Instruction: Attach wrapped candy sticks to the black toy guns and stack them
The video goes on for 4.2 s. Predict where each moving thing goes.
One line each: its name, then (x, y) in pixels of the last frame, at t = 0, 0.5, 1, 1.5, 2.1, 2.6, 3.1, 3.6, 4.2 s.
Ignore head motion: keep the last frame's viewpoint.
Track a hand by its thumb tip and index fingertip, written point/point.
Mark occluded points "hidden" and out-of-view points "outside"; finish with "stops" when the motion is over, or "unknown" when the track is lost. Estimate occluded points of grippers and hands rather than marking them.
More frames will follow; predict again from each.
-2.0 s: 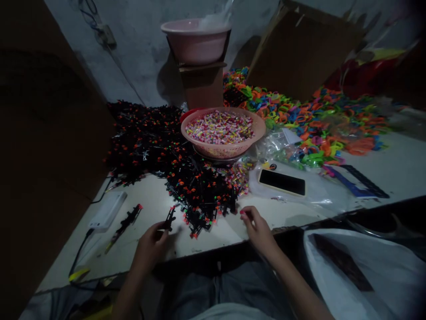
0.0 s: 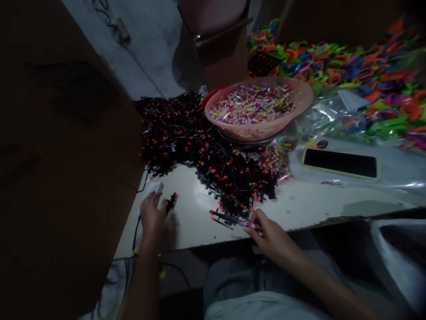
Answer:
black toy gun: (230, 220) (182, 230) (186, 223) (182, 207) (182, 201) (167, 203) (163, 196) (156, 185) (156, 185)
wrapped candy stick: (252, 226) (211, 233) (211, 231) (203, 228) (193, 225) hidden hidden hidden hidden
white power bank: (155, 189) (139, 190) (138, 187) (128, 196) (125, 187) (121, 170) stops
pink basket of candy sticks: (258, 108) (258, 108) (258, 108) (258, 108) (258, 108) (258, 108) (258, 108) (247, 102) (377, 91)
left hand: (166, 200)/(163, 194) (149, 196)/(139, 191) (147, 193)/(139, 189) (149, 184)/(147, 176) (146, 182)/(144, 182) (170, 217)/(159, 213) (170, 186)/(162, 180) (223, 111)/(223, 113) (277, 132)/(266, 124)
right hand: (247, 227)/(251, 226) (214, 235)/(209, 234) (214, 234)/(209, 232) (203, 227)/(195, 218) (199, 247)/(190, 233) (181, 259)/(172, 244) (294, 115)/(292, 106) unknown

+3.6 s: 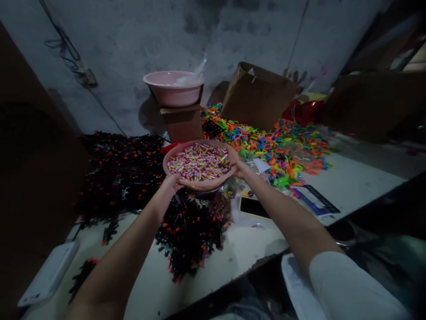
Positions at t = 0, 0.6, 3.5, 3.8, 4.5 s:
pink basket of candy sticks: (200, 164) (257, 185) (352, 260) (294, 219) (298, 227)
left hand: (180, 172)/(181, 172) (208, 212)/(205, 200) (276, 279)/(265, 253) (238, 252)/(243, 249) (239, 260)/(243, 253)

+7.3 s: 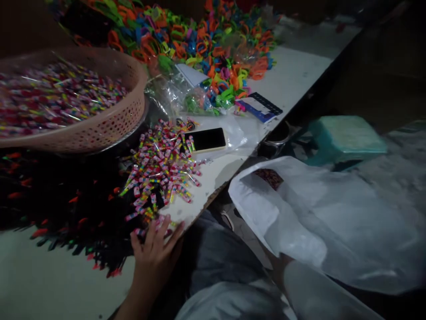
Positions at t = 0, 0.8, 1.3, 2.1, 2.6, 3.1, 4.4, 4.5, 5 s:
heap of wrapped candy sticks: (162, 169) (162, 169) (162, 169) (162, 169) (162, 169) (162, 169) (150, 184) stops
small yellow and black item: hidden hidden (220, 183) (176, 125) (174, 127) (173, 130) (169, 129) stops

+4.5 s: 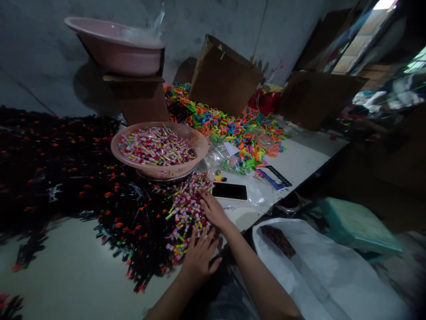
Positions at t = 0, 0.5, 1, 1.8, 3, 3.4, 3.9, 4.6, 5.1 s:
smartphone in pale case: (229, 191) (229, 191) (227, 190) (230, 189) (233, 196) (233, 196) (233, 196) (234, 199) (231, 208)
wrapped candy stick: hidden hidden hidden hidden hidden (223, 226) (201, 292) (243, 226) (179, 280)
left hand: (221, 259)/(220, 239) (221, 258)/(222, 237) (221, 257)/(221, 236) (220, 258)/(221, 237) (208, 274)/(210, 249) (190, 271)/(193, 249) (148, 279)/(144, 260) (139, 290)/(133, 267) (136, 293)/(147, 277)
right hand: (201, 202)/(198, 192) (223, 207)/(220, 197) (234, 207)/(230, 183) (227, 202)/(242, 184) (218, 230)/(217, 224) (223, 225)/(221, 221) (200, 291)/(193, 292) (242, 221)/(239, 218) (169, 300)/(168, 272)

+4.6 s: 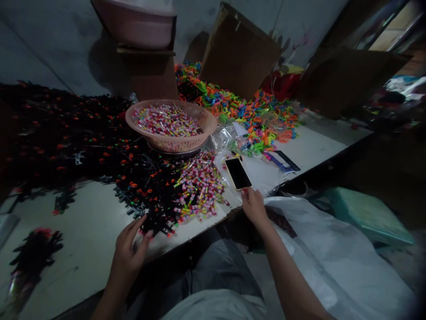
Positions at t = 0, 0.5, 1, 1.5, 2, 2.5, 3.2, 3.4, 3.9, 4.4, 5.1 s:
black toy gun: hidden (155, 234) (161, 237) (150, 242) (162, 243) (160, 246) (157, 249) (103, 240) (63, 243) stops
wrapped candy stick: (244, 192) (184, 233) (189, 240) (190, 236) (190, 239) (191, 240) (185, 247) (156, 255) (37, 288) stops
black toy gun: hidden hidden hidden hidden hidden hidden hidden hidden hidden (144, 224) (164, 239)
wrapped candy stick: hidden hidden hidden hidden hidden hidden hidden hidden (201, 222) (191, 246) (184, 237)
left hand: (150, 233)/(145, 217) (148, 233)/(156, 225) (160, 245)/(146, 228) (164, 241)/(165, 232) (179, 245)/(172, 234) (178, 244)/(171, 237) (174, 244)/(171, 239) (119, 247)/(112, 245) (153, 236)/(161, 218) (150, 225)/(150, 220) (180, 242)/(175, 236)
right hand: (244, 192)/(241, 190) (174, 242)/(174, 224) (176, 244)/(182, 247) (190, 238)/(188, 240) (192, 242)/(191, 241) (193, 241)/(192, 239) (181, 252)/(184, 251) (197, 230)/(195, 221) (199, 224)/(195, 222) (190, 239)/(199, 237) (190, 238)/(187, 242)

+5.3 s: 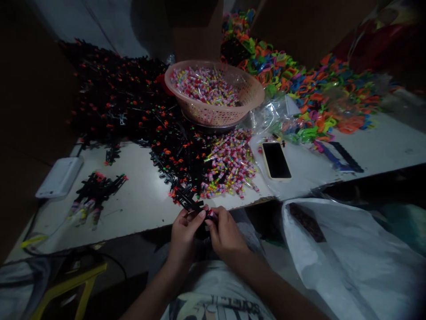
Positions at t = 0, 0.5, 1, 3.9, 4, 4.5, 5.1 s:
black toy gun: (191, 205) (180, 205) (119, 188) hidden hidden hidden hidden
black toy gun: hidden hidden hidden (172, 254) (179, 243) (187, 207) (179, 208)
wrapped candy stick: hidden hidden hidden (186, 243) (194, 231) (205, 215) (206, 214)
left hand: (205, 212)/(201, 205) (196, 210)/(193, 207) (130, 196)/(119, 191) unknown
right hand: (211, 219)/(209, 215) (200, 218)/(203, 211) (212, 201)/(211, 194) (183, 264)/(186, 256) (186, 248)/(192, 243) (203, 220)/(197, 219) (206, 218)/(206, 215)

